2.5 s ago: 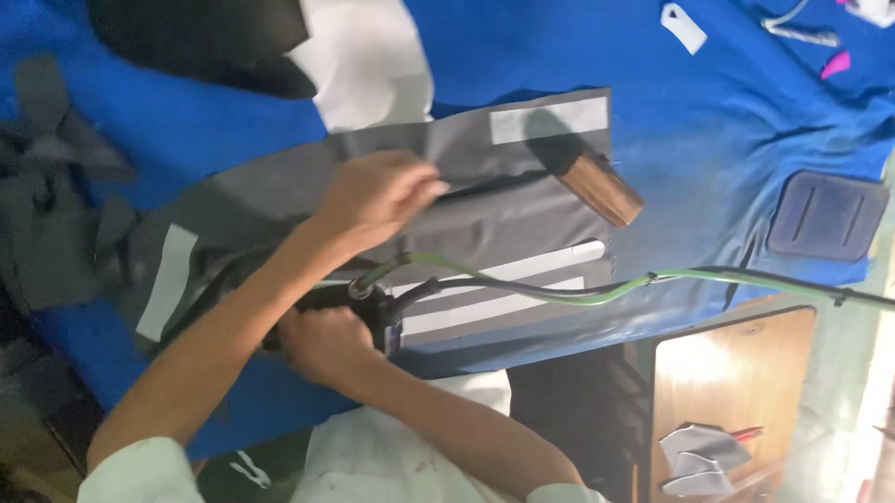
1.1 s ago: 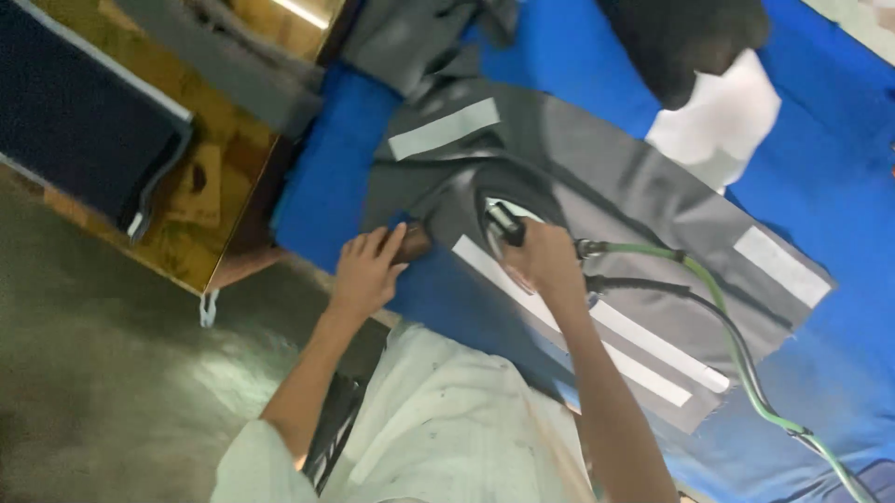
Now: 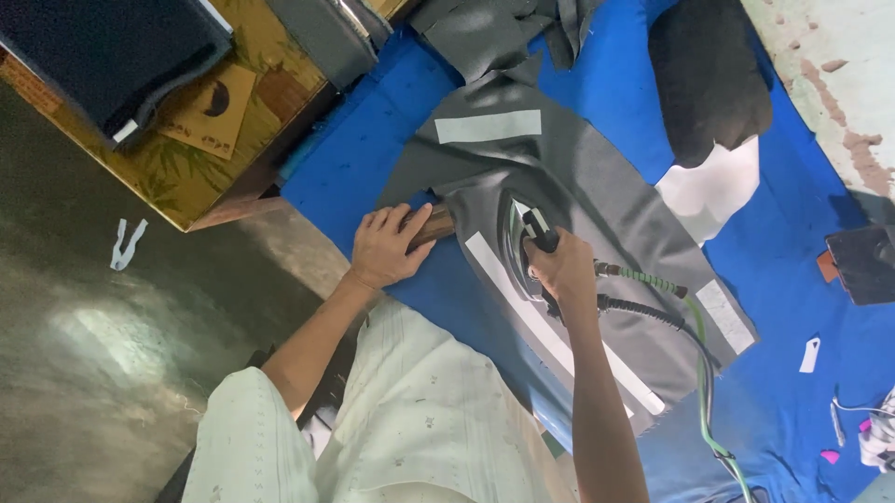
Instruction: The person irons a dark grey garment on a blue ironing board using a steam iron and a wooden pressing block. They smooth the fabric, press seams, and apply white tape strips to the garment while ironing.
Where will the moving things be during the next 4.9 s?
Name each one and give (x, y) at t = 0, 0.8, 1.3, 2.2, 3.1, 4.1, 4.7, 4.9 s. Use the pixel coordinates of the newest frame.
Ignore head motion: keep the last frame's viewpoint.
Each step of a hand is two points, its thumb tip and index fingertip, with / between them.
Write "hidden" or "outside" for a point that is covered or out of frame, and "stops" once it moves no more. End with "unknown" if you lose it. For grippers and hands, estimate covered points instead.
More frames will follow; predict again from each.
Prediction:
steam iron with black handle: (538, 253) (537, 250) (539, 254) (541, 251) (538, 250) (541, 248) (541, 246) (548, 276)
right hand: (525, 250)/(538, 259) (524, 247)/(539, 259) (523, 250)/(536, 260) (527, 248)/(538, 260) (525, 244)/(537, 255) (529, 242)/(540, 254) (530, 242)/(540, 253) (522, 277)/(538, 285)

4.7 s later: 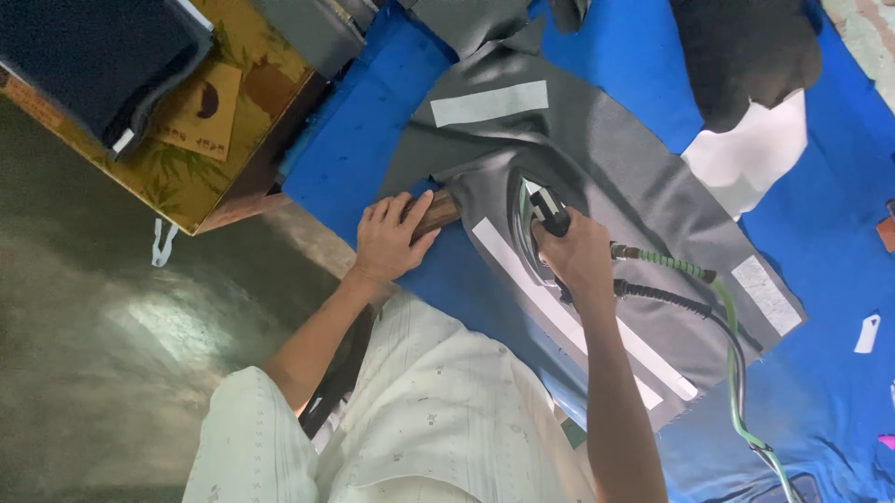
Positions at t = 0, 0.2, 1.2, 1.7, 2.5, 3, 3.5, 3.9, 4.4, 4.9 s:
steam iron with black handle: (552, 233) (561, 265) (565, 267) (637, 340) (616, 311) (619, 312) (605, 309) (610, 305) stops
wooden pressing block: (420, 215) (418, 219) (442, 220) (537, 233) (559, 230) (558, 226) (547, 195) (542, 182) stops
left hand: (436, 230)/(431, 194) (433, 232)/(432, 197) (469, 241)/(473, 197) (547, 254)/(575, 223) (575, 260)/(596, 223) (573, 257)/(594, 221) (565, 226)/(578, 183) (564, 212)/(572, 167) stops
right hand: (540, 230)/(551, 241) (531, 268)/(551, 274) (548, 264)/(554, 269) (627, 335)/(638, 342) (592, 318)/(606, 315) (600, 318)/(610, 317) (587, 318)/(598, 308) (593, 310)/(608, 309) stops

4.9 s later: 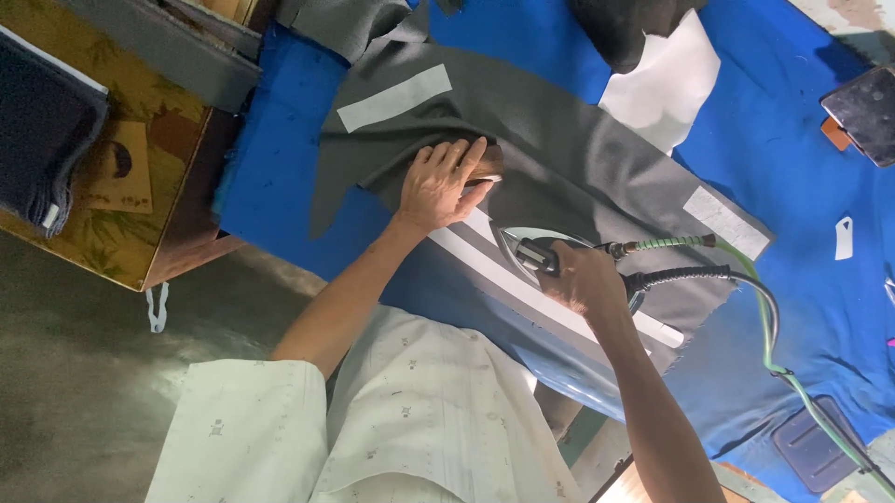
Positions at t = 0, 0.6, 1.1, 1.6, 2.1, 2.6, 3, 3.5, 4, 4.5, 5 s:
steam iron with black handle: (562, 265) (562, 265) (562, 264) (553, 260) (561, 260) (553, 262) (557, 253) (595, 311) (617, 311) stops
wooden pressing block: (463, 163) (460, 163) (460, 162) (461, 162) (461, 163) (462, 161) (469, 165) (492, 246) (519, 241) (522, 229) (523, 229)
left hand: (491, 185)/(483, 143) (491, 183)/(481, 142) (490, 184)/(481, 141) (489, 183)/(481, 139) (490, 185)/(482, 142) (490, 182)/(482, 139) (498, 189)/(493, 140) (509, 264)/(534, 234) (535, 266)/(556, 230) (546, 255)/(558, 217) (546, 255)/(558, 219)
right hand: (549, 276)/(558, 270) (549, 270)/(560, 270) (550, 277)/(558, 272) (536, 276)/(549, 267) (544, 271)/(557, 264) (535, 278)/(548, 268) (537, 259)/(551, 261) (568, 321)/(580, 316) (603, 326)/(613, 313) stops

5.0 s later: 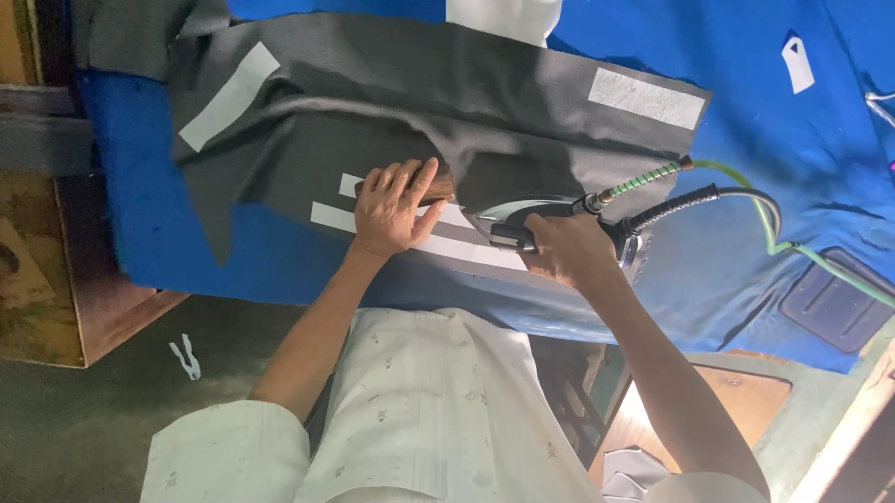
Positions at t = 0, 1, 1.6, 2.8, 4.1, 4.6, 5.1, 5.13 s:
steam iron with black handle: (552, 235) (552, 233) (550, 232) (550, 230) (545, 236) (530, 228) (539, 224) (538, 222)
wooden pressing block: (407, 189) (406, 189) (404, 188) (403, 186) (400, 187) (370, 168) stops
left hand: (444, 206)/(438, 165) (442, 204)/(435, 164) (442, 204)/(434, 161) (439, 201)/(432, 161) (433, 199)/(429, 159) (406, 175)/(382, 133) (414, 178)/(391, 133) (414, 178)/(391, 133)
right hand: (535, 252)/(542, 242) (537, 252)/(546, 242) (535, 254)/(549, 243) (532, 254)/(551, 237) (530, 270)/(541, 249) (510, 256)/(525, 238) (515, 245)/(528, 231) (515, 244)/(529, 231)

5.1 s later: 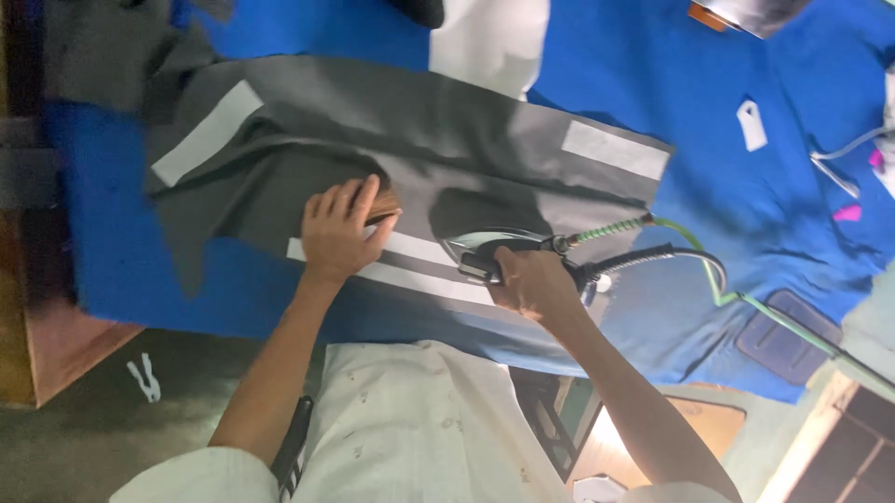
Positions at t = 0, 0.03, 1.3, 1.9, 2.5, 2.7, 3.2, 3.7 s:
steam iron with black handle: (517, 265) (516, 264) (541, 250) (622, 360) (580, 342) (575, 339) (583, 339) (586, 338)
wooden pressing block: (359, 211) (359, 208) (406, 236) (519, 272) (426, 214) stops
left hand: (398, 220)/(376, 178) (398, 220)/(376, 178) (441, 256)/(443, 215) (545, 298)/(558, 266) (579, 253)/(589, 245) (603, 266)/(587, 264) (591, 272)/(580, 271) (591, 269)/(586, 266)
right hand: (494, 286)/(507, 272) (494, 285)/(508, 271) (512, 264)/(525, 251) (618, 343)/(614, 369) (570, 335)/(571, 343) (570, 327)/(567, 345) (578, 322)/(565, 341) (572, 324)/(565, 351)

